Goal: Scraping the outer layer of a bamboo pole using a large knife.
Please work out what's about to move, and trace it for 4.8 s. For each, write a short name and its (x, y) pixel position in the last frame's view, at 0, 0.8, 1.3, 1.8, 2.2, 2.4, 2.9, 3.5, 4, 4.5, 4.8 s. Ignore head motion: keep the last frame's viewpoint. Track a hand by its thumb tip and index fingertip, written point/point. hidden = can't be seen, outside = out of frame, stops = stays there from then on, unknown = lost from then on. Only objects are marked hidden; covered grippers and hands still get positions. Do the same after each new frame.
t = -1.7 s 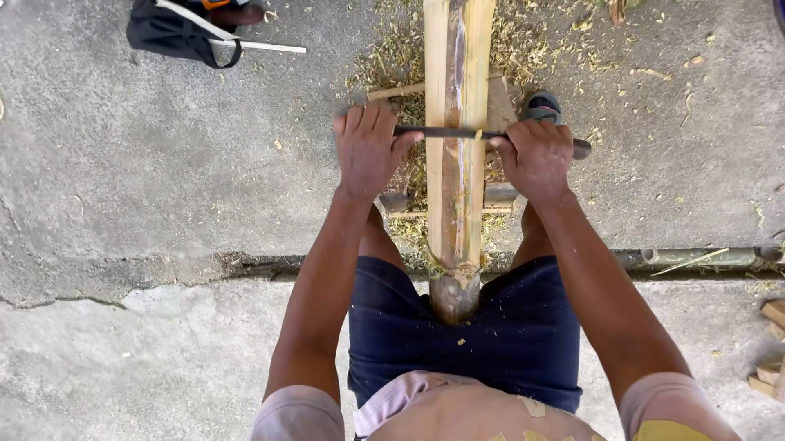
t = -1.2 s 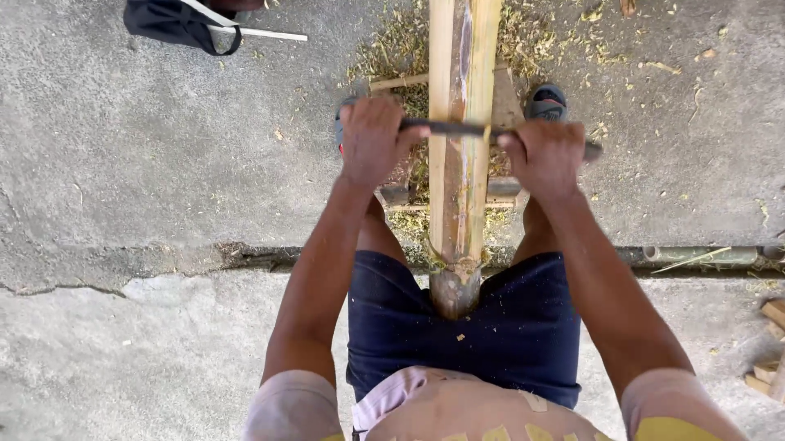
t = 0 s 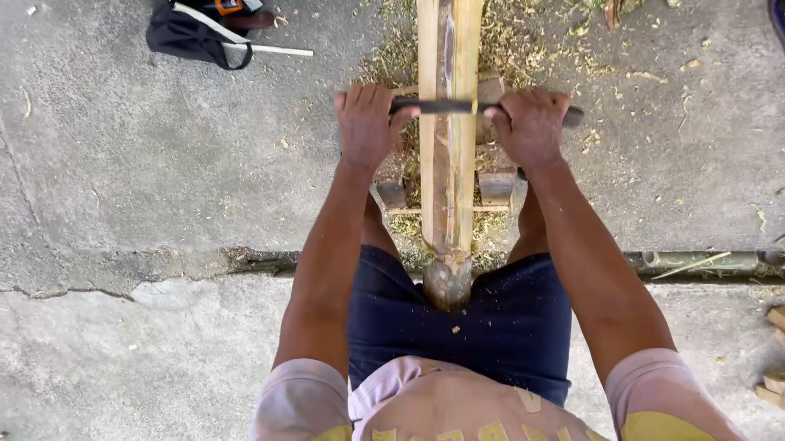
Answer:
large dark-bladed knife: (459, 107) (463, 60) outside (459, 133) (462, 236) (460, 162) (458, 190) (456, 223) (458, 53) (452, 11) (453, 137)
left hand: (419, 111)/(389, 105) (416, 71)/(386, 70) (409, 5)/outside (421, 136)/(394, 129) (426, 240)/(402, 238) (419, 173)/(394, 169) outside (422, 226)/(395, 225) (414, 61)/(384, 65) unknown
right hand: (488, 104)/(501, 113) (494, 60)/(508, 72) outside/(507, 12) (490, 133)/(500, 138) (488, 237)/(500, 236) (491, 160)/(505, 166) outside (483, 222)/(494, 224) (490, 52)/(505, 61) (486, 14)/(503, 20) (479, 132)/(497, 140)

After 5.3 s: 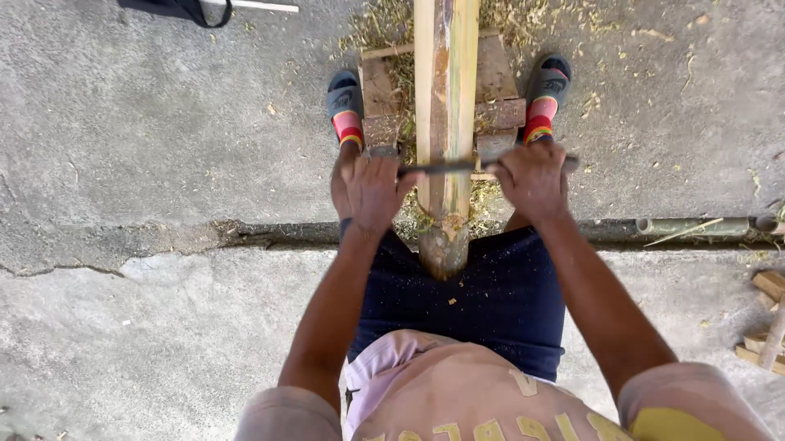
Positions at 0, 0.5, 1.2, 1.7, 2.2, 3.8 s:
large dark-bladed knife: (461, 167) (462, 22) (462, 220) (461, 123) (459, 1) (474, 13)
left hand: (421, 176)/(394, 175) (422, 36)/(386, 26) (423, 227)/(395, 228) unknown
right hand: (487, 166)/(501, 167) (502, 35)/(512, 31) (484, 221)/(499, 221) unknown

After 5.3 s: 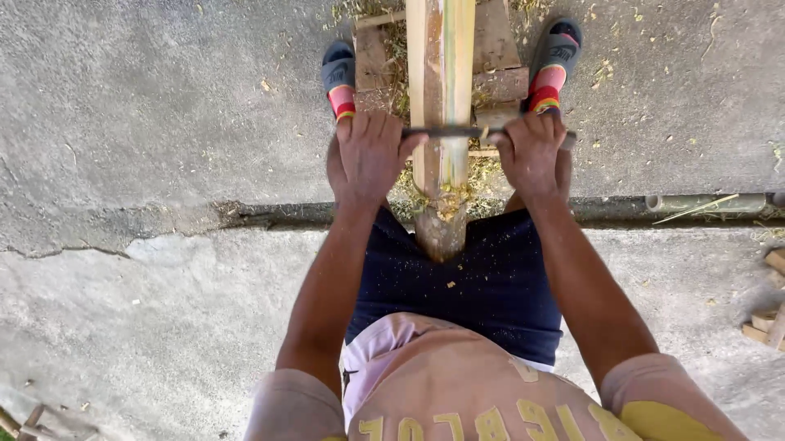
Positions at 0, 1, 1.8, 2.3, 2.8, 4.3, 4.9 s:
large dark-bladed knife: (457, 131) (463, 151) (461, 176) outside outside outside (472, 192)
left hand: (425, 143)/(395, 139) (428, 165)/(400, 166) (431, 174)/(402, 174) unknown
right hand: (493, 138)/(506, 136) (495, 157)/(506, 159) (499, 166)/(507, 171) outside outside outside (503, 191)/(519, 194)

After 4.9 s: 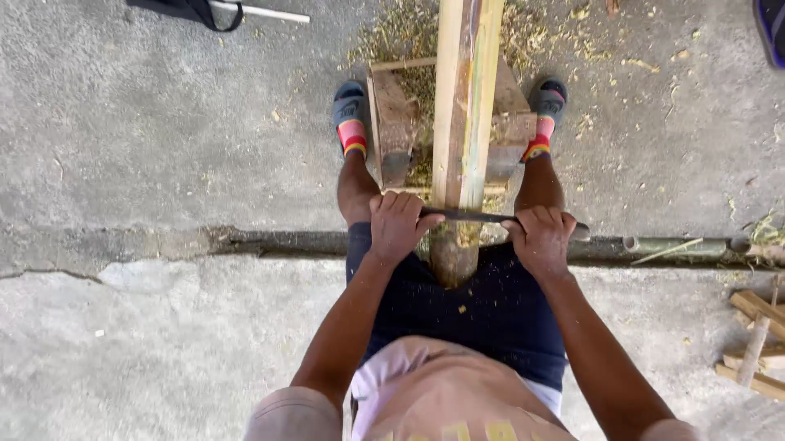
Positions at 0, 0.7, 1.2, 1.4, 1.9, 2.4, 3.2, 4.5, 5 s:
large dark-bladed knife: (478, 217) (491, 128) (476, 168) (478, 165) (475, 165) (474, 163) (469, 150) hidden (468, 125)
left hand: (442, 214)/(417, 209) (450, 134)/(421, 121) (420, 167)/(411, 150) (422, 162)/(409, 153) (421, 157)/(406, 154) (418, 157)/(404, 153) (410, 142)/(402, 137) unknown
right hand: (506, 218)/(519, 221) (516, 137)/(532, 136) (530, 173)/(542, 168) (527, 173)/(538, 169) (524, 178)/(533, 173) (525, 172)/(533, 167) (519, 159)/(537, 160) outside (512, 137)/(535, 141)

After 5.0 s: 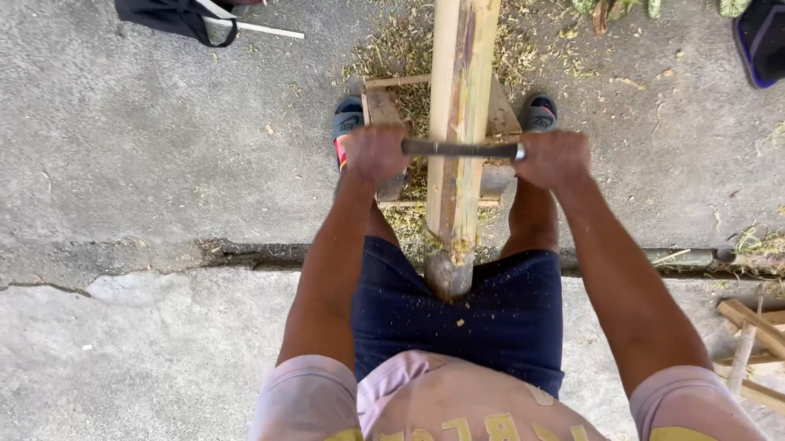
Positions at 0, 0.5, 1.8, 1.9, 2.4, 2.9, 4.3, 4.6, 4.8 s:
large dark-bladed knife: (466, 149) (466, 193) (472, 120) (473, 184) (476, 86) (483, 70) hidden (479, 55) (476, 154)
left hand: (405, 147)/(396, 146) (410, 191)/(399, 184) (412, 114)/(398, 116) (415, 174)/(403, 171) (411, 85)/(400, 81) (412, 97)/(401, 93) (410, 45)/(393, 44) (408, 60)/(401, 58) (414, 157)/(406, 153)
right hand: (510, 161)/(532, 164) (514, 196)/(531, 193) (526, 115)/(545, 122) (518, 186)/(538, 184) (529, 89)/(549, 85) (535, 81)/(550, 70) (544, 59)/(552, 59) (549, 50)/(554, 56) (526, 144)/(545, 151)

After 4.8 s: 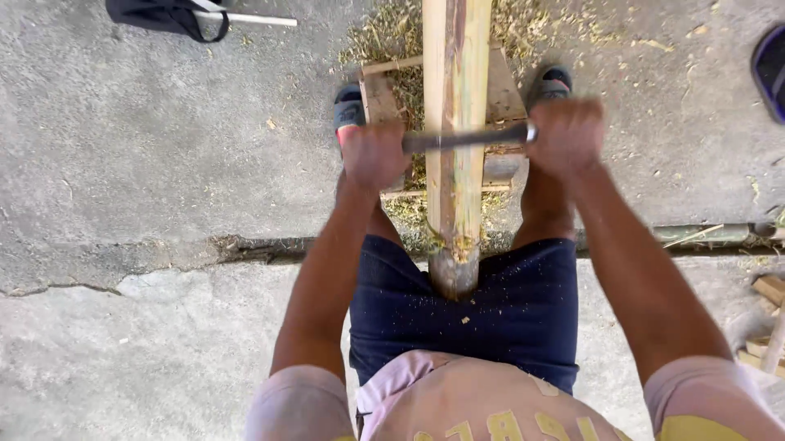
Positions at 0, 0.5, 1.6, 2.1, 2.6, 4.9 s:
large dark-bladed knife: (471, 138) (473, 220) (493, 168) outside outside (484, 37)
left hand: (404, 145)/(395, 140) (413, 214)/(408, 211) (423, 173)/(397, 159) unknown
right hand: (526, 124)/(547, 132) (518, 219)/(534, 218) (514, 157)/(517, 160) outside outside (481, 42)/(510, 42)

